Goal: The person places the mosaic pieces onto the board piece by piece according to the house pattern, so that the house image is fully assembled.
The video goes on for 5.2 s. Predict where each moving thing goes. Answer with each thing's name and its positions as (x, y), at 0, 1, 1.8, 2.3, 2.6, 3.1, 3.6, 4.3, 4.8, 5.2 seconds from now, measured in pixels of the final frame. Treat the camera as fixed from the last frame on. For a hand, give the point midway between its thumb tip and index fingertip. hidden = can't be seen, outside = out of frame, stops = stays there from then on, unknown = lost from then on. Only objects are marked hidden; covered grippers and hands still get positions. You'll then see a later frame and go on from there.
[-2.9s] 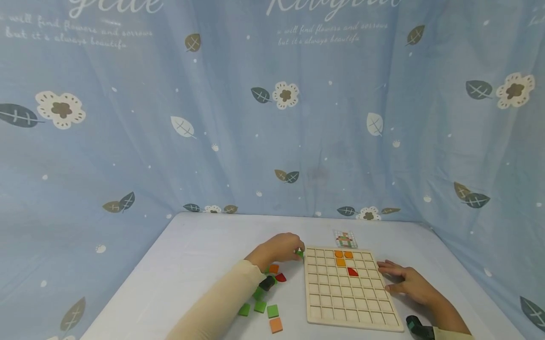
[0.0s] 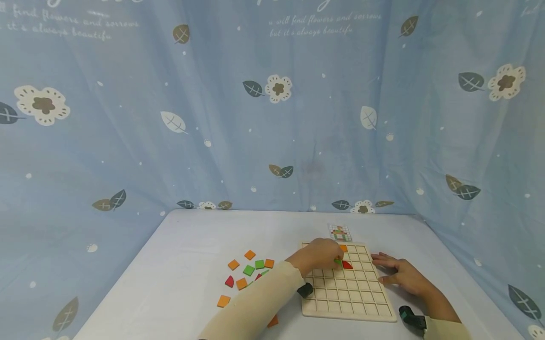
left hand: (340, 270) (336, 269) (298, 262) (276, 262) (272, 267) (259, 268) (260, 269) (258, 267) stops

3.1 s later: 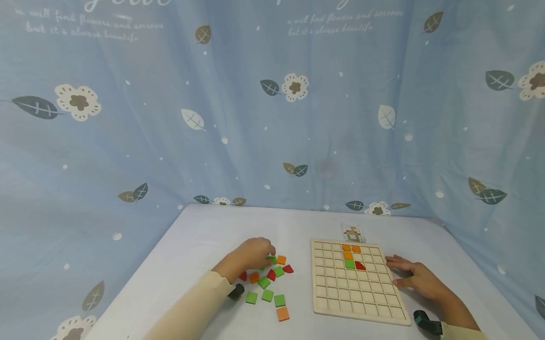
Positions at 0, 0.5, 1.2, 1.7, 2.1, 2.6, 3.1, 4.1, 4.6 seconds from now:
green square tile: (272, 260) (272, 259) (272, 260) (272, 259) (273, 260) (274, 258) (282, 252) (312, 252) (323, 253)
left hand: (271, 264) (272, 265) (270, 263) (271, 264) (271, 260) (274, 265) (281, 258) (313, 259) (324, 261)

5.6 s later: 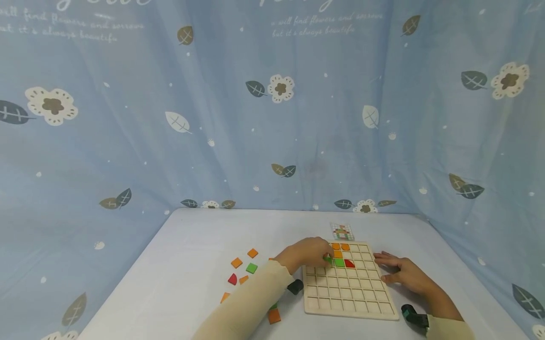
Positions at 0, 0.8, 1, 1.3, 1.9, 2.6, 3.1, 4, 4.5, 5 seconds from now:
red quarter-circle tile: (279, 271) (279, 271) (279, 271) (279, 271) (279, 271) (279, 271) (280, 270) (288, 270) (289, 267) (292, 263)
left hand: (332, 266) (331, 266) (331, 267) (329, 266) (306, 262) (283, 270) (279, 274) (288, 275) (290, 276) (295, 270)

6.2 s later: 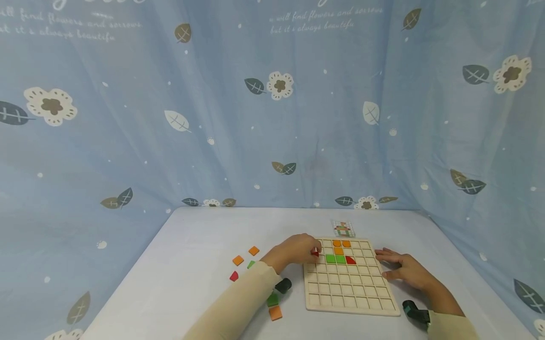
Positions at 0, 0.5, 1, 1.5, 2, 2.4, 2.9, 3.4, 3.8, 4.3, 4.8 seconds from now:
left hand: (318, 260) (322, 262) (325, 264) (325, 264) (315, 261) (305, 261) (290, 259) (278, 261) (264, 267) (262, 280) (261, 284)

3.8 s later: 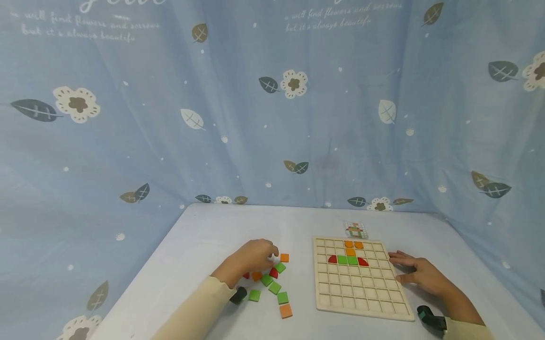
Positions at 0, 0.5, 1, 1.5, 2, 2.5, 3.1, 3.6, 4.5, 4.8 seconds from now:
red quarter-circle tile: (274, 273) (274, 273) (276, 274) (279, 272) (294, 270) (317, 268) (339, 264) (355, 264) (378, 270) (377, 270)
left hand: (275, 264) (272, 278) (272, 282) (275, 280) (292, 276) (317, 276) (340, 272) (357, 272) (379, 277) (378, 277)

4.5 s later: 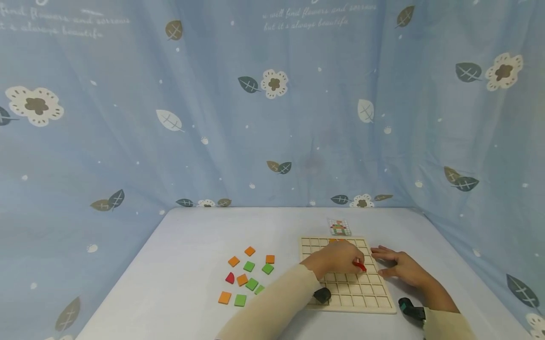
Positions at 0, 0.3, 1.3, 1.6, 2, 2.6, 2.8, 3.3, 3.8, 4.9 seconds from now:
orange square tile: (270, 259) (270, 259) (270, 259) (270, 259) (270, 259) (270, 259) (270, 259) (270, 259) (271, 258) (296, 254)
left hand: (362, 273) (362, 273) (359, 274) (354, 273) (336, 268) (304, 264) (292, 261) (270, 258) (270, 263) (295, 260)

